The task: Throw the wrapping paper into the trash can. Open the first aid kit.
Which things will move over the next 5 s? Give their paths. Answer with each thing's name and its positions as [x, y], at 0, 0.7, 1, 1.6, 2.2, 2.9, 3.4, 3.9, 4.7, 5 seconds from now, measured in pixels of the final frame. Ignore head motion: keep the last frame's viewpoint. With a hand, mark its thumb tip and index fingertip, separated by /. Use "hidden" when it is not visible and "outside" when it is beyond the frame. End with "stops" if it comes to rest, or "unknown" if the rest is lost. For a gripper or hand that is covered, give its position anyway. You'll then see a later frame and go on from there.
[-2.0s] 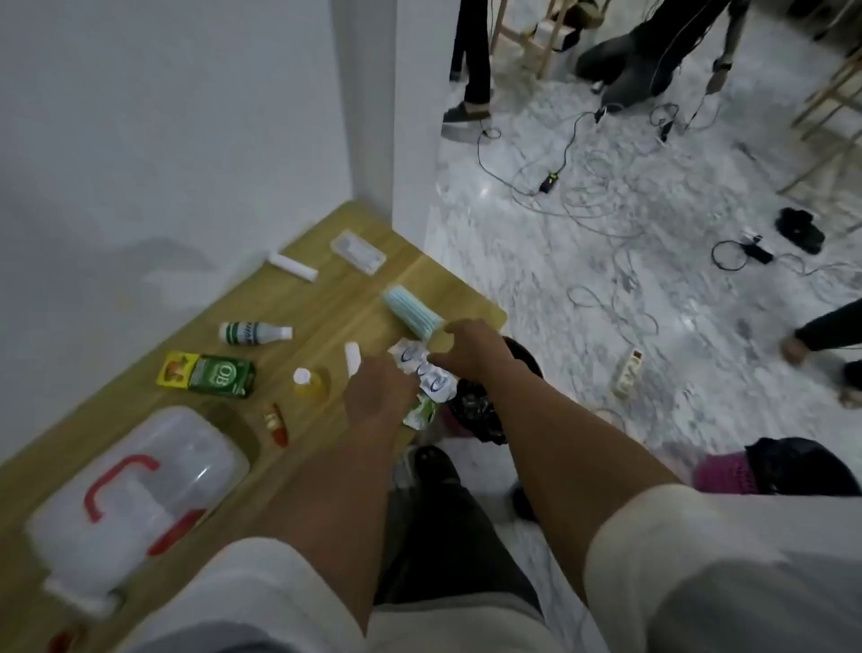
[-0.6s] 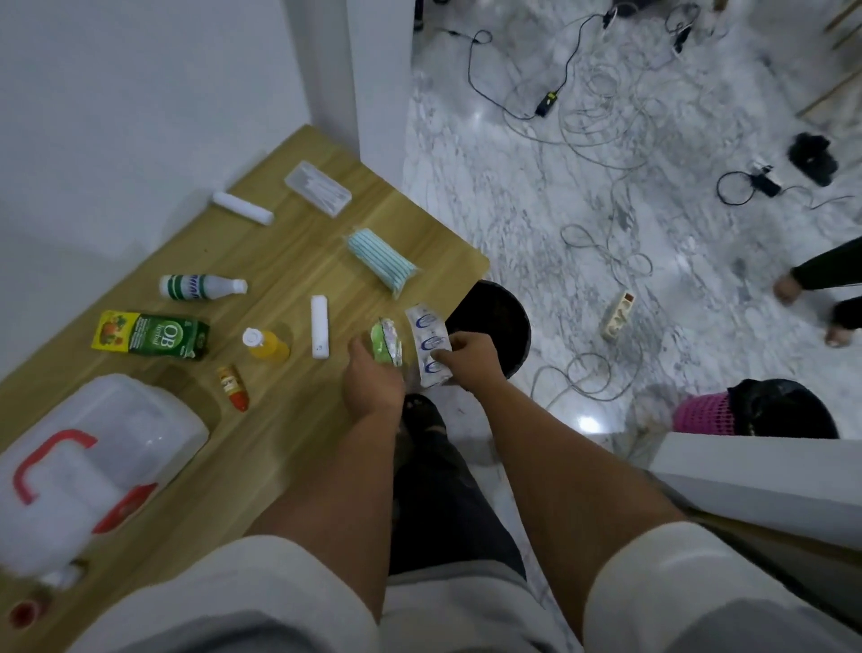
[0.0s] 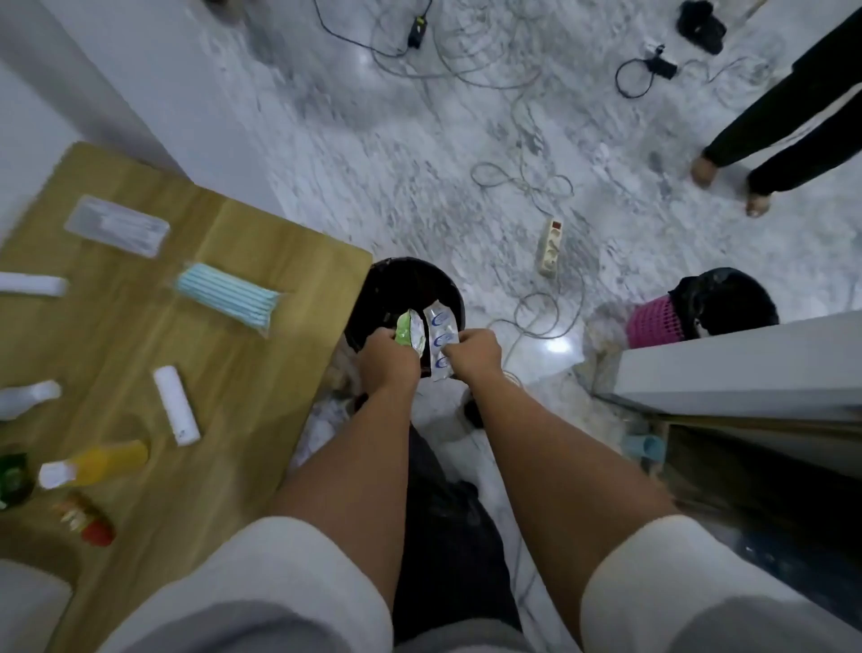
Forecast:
green and silver wrapper: [409, 331] [369, 373] [344, 400] hidden hidden hidden hidden hidden hidden hidden
white and blue wrapper: [442, 338] [402, 342] [402, 342] hidden hidden hidden hidden hidden hidden hidden
white first aid kit with clear lid: [27, 609] [27, 609] [27, 609] [27, 609] [27, 609] outside outside outside outside outside
left hand: [396, 351]/[404, 348] [394, 282]/[381, 266] [195, 296]/[196, 290] outside outside outside outside outside outside outside
right hand: [453, 360]/[459, 356] [402, 291]/[413, 301] [277, 306]/[303, 262] outside outside outside outside outside outside outside

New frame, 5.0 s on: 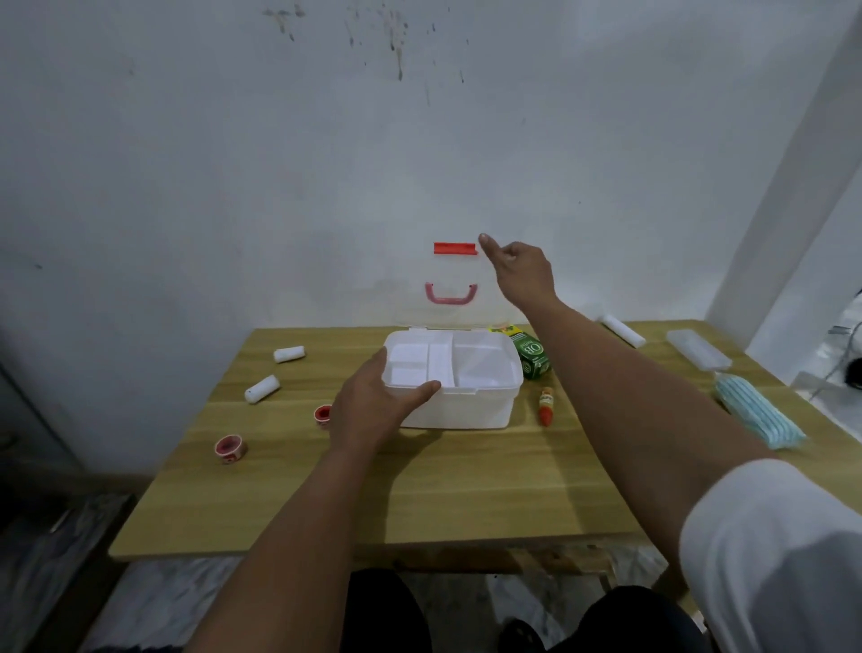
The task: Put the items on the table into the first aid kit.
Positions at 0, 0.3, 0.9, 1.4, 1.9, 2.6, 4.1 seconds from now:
green and yellow medicine box: [528, 351] [528, 351] [528, 351] [526, 347] [531, 308] [488, 354] [464, 372]
right hand: [483, 233]/[496, 269] [501, 269]/[503, 288] [521, 318]/[524, 307] [539, 370]/[547, 349] [546, 331]/[562, 311] [509, 358]/[501, 328] [574, 290]/[579, 282]

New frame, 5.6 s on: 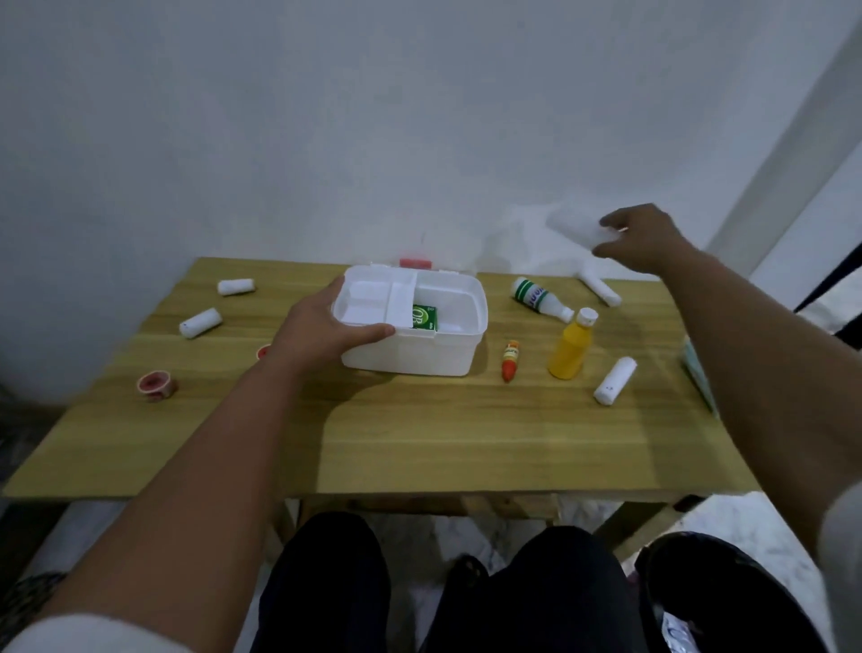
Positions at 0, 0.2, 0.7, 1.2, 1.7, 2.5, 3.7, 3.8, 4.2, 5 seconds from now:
clear flat plastic case: [583, 229] [511, 240] [447, 295] [431, 306] [422, 309] stops
pack of blue face masks: [698, 373] [698, 373] [698, 373] [698, 373] [698, 373] hidden [489, 278] [476, 301] [452, 317] hidden
right hand: [595, 258]/[605, 230] [535, 260]/[533, 228] [475, 310]/[463, 279] [435, 326]/[430, 294] [415, 322]/[411, 296] [676, 311]/[675, 307] [500, 285]/[489, 262] [488, 304]/[473, 286] [460, 318]/[445, 303] [420, 333]/[416, 332]

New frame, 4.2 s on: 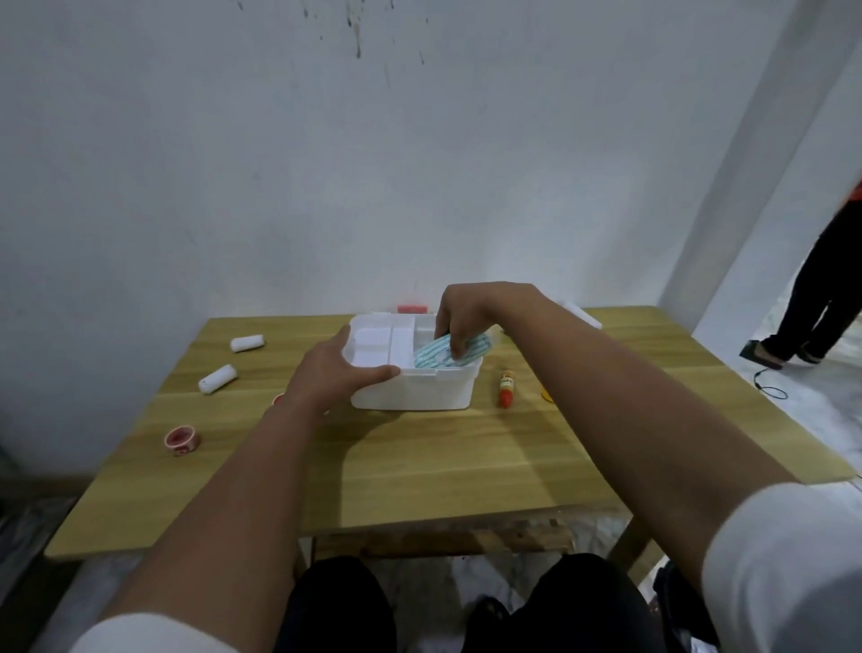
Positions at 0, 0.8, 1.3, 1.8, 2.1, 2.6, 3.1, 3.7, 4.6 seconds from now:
yellow bottle with white cap: [547, 394] [547, 394] [547, 394] [547, 394] [575, 377] [507, 286] [449, 339] stops
white bottle with green label: [531, 330] [531, 330] [531, 330] [531, 330] [531, 330] [531, 330] [531, 330] [531, 330] [519, 305]
right hand: [457, 353]/[442, 341] [422, 370]/[419, 369] [439, 332]/[438, 325] [532, 354]/[550, 332] [565, 363]/[570, 345] [506, 269]/[510, 250] [447, 326]/[444, 310] [484, 283]/[491, 288] [529, 309]/[543, 305]

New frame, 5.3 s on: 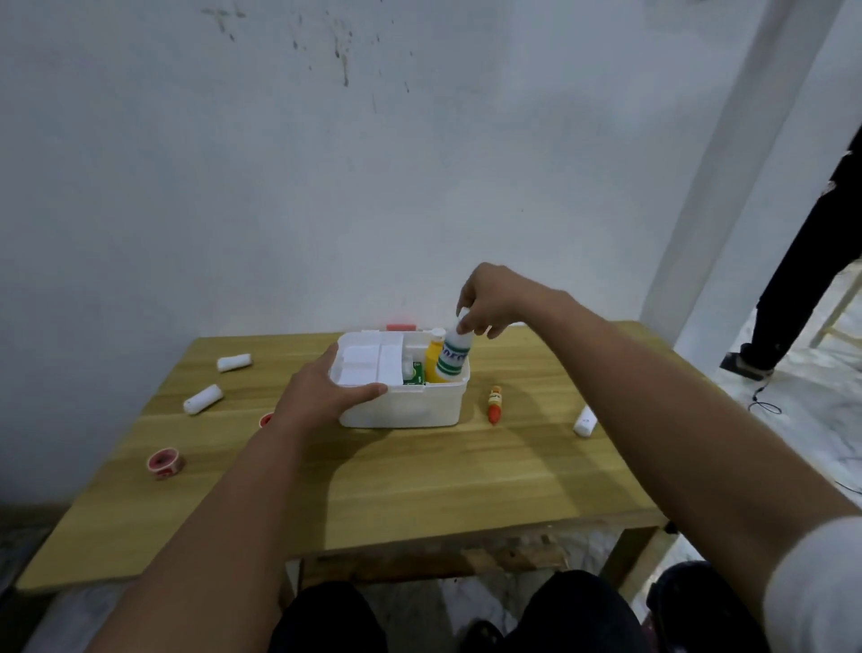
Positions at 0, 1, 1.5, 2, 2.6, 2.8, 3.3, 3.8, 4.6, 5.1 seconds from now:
small bottle with red cap: [494, 404] [494, 404] [500, 407] [452, 318] hidden hidden hidden hidden hidden hidden
long white bandage roll: [586, 421] [586, 421] [586, 421] [586, 421] [586, 421] [586, 421] [586, 421] [586, 421] [586, 400] [579, 322]
right hand: [464, 329]/[467, 317] [491, 328]/[498, 334] [488, 418]/[506, 408] [453, 325]/[463, 311] [433, 366]/[420, 352] [435, 370]/[422, 356] [433, 353]/[429, 343] [584, 368]/[588, 367] [568, 400]/[588, 387] [574, 322]/[584, 321]

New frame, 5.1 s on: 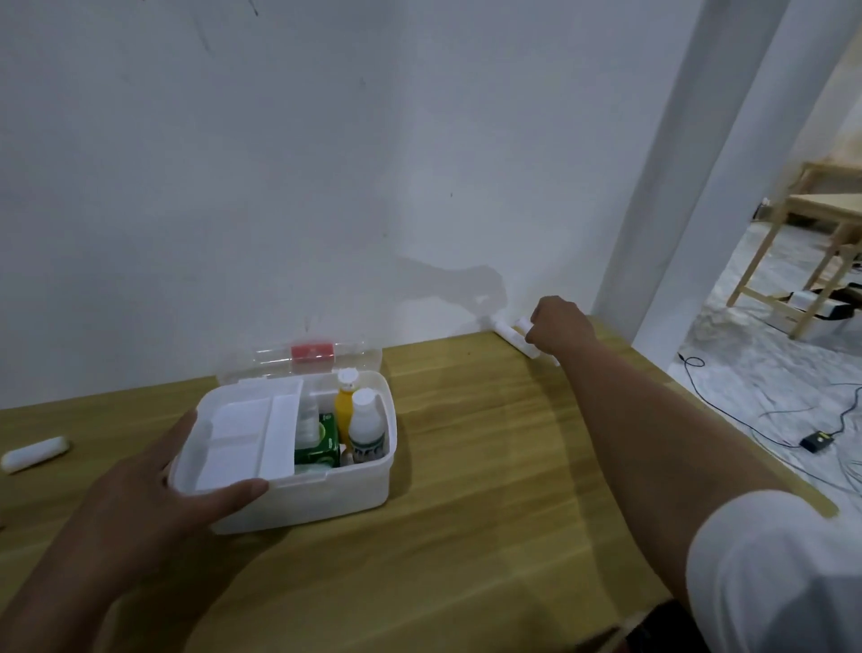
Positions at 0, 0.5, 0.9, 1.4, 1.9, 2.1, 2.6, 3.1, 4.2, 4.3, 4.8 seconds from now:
white first aid kit with clear lid: [290, 451] [290, 448] [292, 453] [302, 465] stops
long white bandage roll: [536, 339] [497, 334] [486, 330] [417, 339] [366, 412] [365, 417] [369, 413] [372, 437] [370, 436] hidden hidden
long white bandage roll: [515, 338] [492, 336] [481, 329] [410, 326] [362, 405] [363, 410] [363, 411] [323, 438] [341, 436] [346, 445] hidden
left hand: [265, 493]/[200, 406] [258, 490]/[197, 407] [266, 491]/[201, 404] [279, 491]/[222, 425] stops
right hand: [526, 331]/[538, 328] [484, 332]/[512, 347] [484, 342]/[504, 349] [394, 323]/[423, 297] [357, 404]/[396, 405] [357, 417]/[386, 403] [367, 437]/[391, 420] [342, 430]/[376, 388] [327, 404]/[331, 406] [330, 412]/[339, 409] [359, 447]/[362, 450]

